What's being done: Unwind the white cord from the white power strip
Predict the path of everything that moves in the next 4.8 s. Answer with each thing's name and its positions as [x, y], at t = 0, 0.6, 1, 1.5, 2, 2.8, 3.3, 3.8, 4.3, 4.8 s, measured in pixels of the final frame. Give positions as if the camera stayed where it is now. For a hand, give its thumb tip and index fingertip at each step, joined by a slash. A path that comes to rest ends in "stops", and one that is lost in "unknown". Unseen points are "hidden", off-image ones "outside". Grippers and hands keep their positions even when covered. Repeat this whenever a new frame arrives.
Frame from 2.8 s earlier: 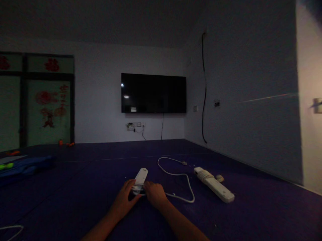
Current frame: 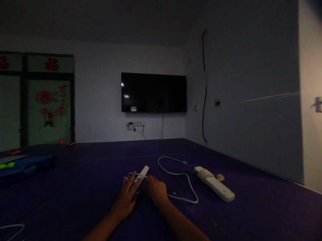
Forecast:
white power cord: [194, 202] [192, 200] [192, 199] [192, 200] [188, 200] [188, 202] [189, 201] [189, 199] [190, 196] [188, 194]
left hand: [132, 194]/[142, 179] [133, 194]/[138, 176] [133, 193]/[137, 176] [133, 196]/[142, 180] [134, 197]/[142, 182] [133, 198]/[141, 182] [133, 199]/[143, 183] [133, 197]/[139, 181] [132, 197]/[138, 180] [132, 199]/[142, 183]
right hand: [149, 181]/[147, 179] [156, 179]/[155, 178] [158, 180]/[156, 180] [159, 183]/[153, 172] [148, 188]/[138, 177] [146, 189]/[137, 178] [147, 185]/[144, 177] [145, 183]/[150, 182] [150, 179]/[153, 185] [146, 186]/[141, 179]

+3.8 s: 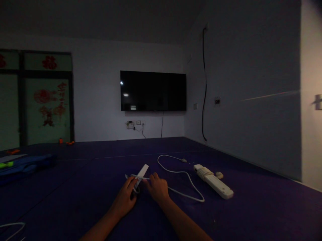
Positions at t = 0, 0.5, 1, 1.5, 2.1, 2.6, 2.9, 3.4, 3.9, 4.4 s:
white power cord: [189, 197] [189, 193] [187, 192] [186, 190] [184, 189] [183, 188] [181, 189] [180, 188] [180, 187] [178, 186]
left hand: [133, 195]/[139, 179] [132, 195]/[138, 179] [132, 197]/[142, 181] [129, 196]/[141, 179] [127, 184]/[127, 178] [133, 186]/[133, 178] [137, 189]/[134, 179] [134, 188]/[132, 180] [131, 190]/[131, 177] [132, 190]/[135, 182]
right hand: [145, 181]/[150, 180] [150, 177]/[153, 183] [145, 184]/[141, 178] [147, 184]/[143, 179] [148, 184]/[146, 181] [147, 187]/[144, 184] [145, 189]/[141, 187] [144, 188]/[142, 185] [144, 185]/[143, 179] [143, 187]/[143, 178]

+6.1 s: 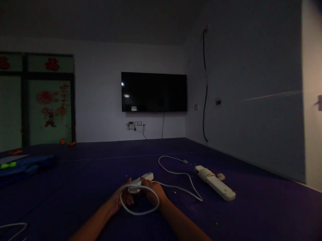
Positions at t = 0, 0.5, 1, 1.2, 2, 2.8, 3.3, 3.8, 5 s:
white power strip with blue sockets: [140, 182] [129, 178] [129, 178] [128, 178] [123, 179] [126, 178] stops
white power cord: [166, 185] [166, 185] [165, 185] [166, 184] [171, 180] stops
left hand: [132, 180]/[137, 188] [128, 183]/[129, 181] [127, 184]/[130, 181] [128, 184]/[129, 181] stops
right hand: [144, 188]/[140, 180] [147, 184]/[145, 175] [149, 182]/[146, 177] [148, 182]/[146, 179] [161, 174]/[158, 175] [159, 180]/[156, 179] [158, 180]/[155, 179] [158, 180]/[155, 178] [160, 178]/[157, 173]

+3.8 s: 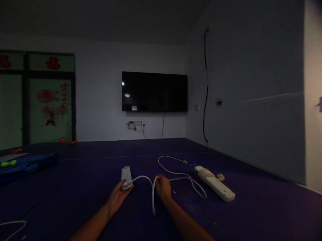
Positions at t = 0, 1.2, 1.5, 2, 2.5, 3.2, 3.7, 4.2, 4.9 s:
white power cord: [170, 179] [170, 180] [170, 179] [161, 168] [163, 174] [167, 177] stops
right hand: [158, 180]/[155, 178] [160, 178]/[157, 173] [158, 176]/[156, 167] [147, 183]/[142, 173] [152, 177]/[150, 170] [156, 177]/[154, 173] [156, 178]/[153, 175] [156, 178]/[153, 176] [155, 178]/[152, 177]

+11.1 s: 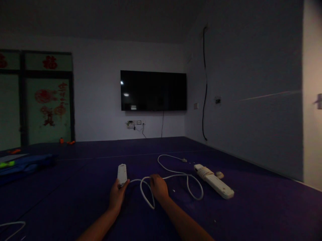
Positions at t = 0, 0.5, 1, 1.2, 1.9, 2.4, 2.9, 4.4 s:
left hand: [129, 182]/[124, 180] [132, 183]/[127, 174] [142, 198]/[147, 183] [142, 198]/[146, 182] [139, 194]/[141, 176] [140, 196]/[143, 179] stops

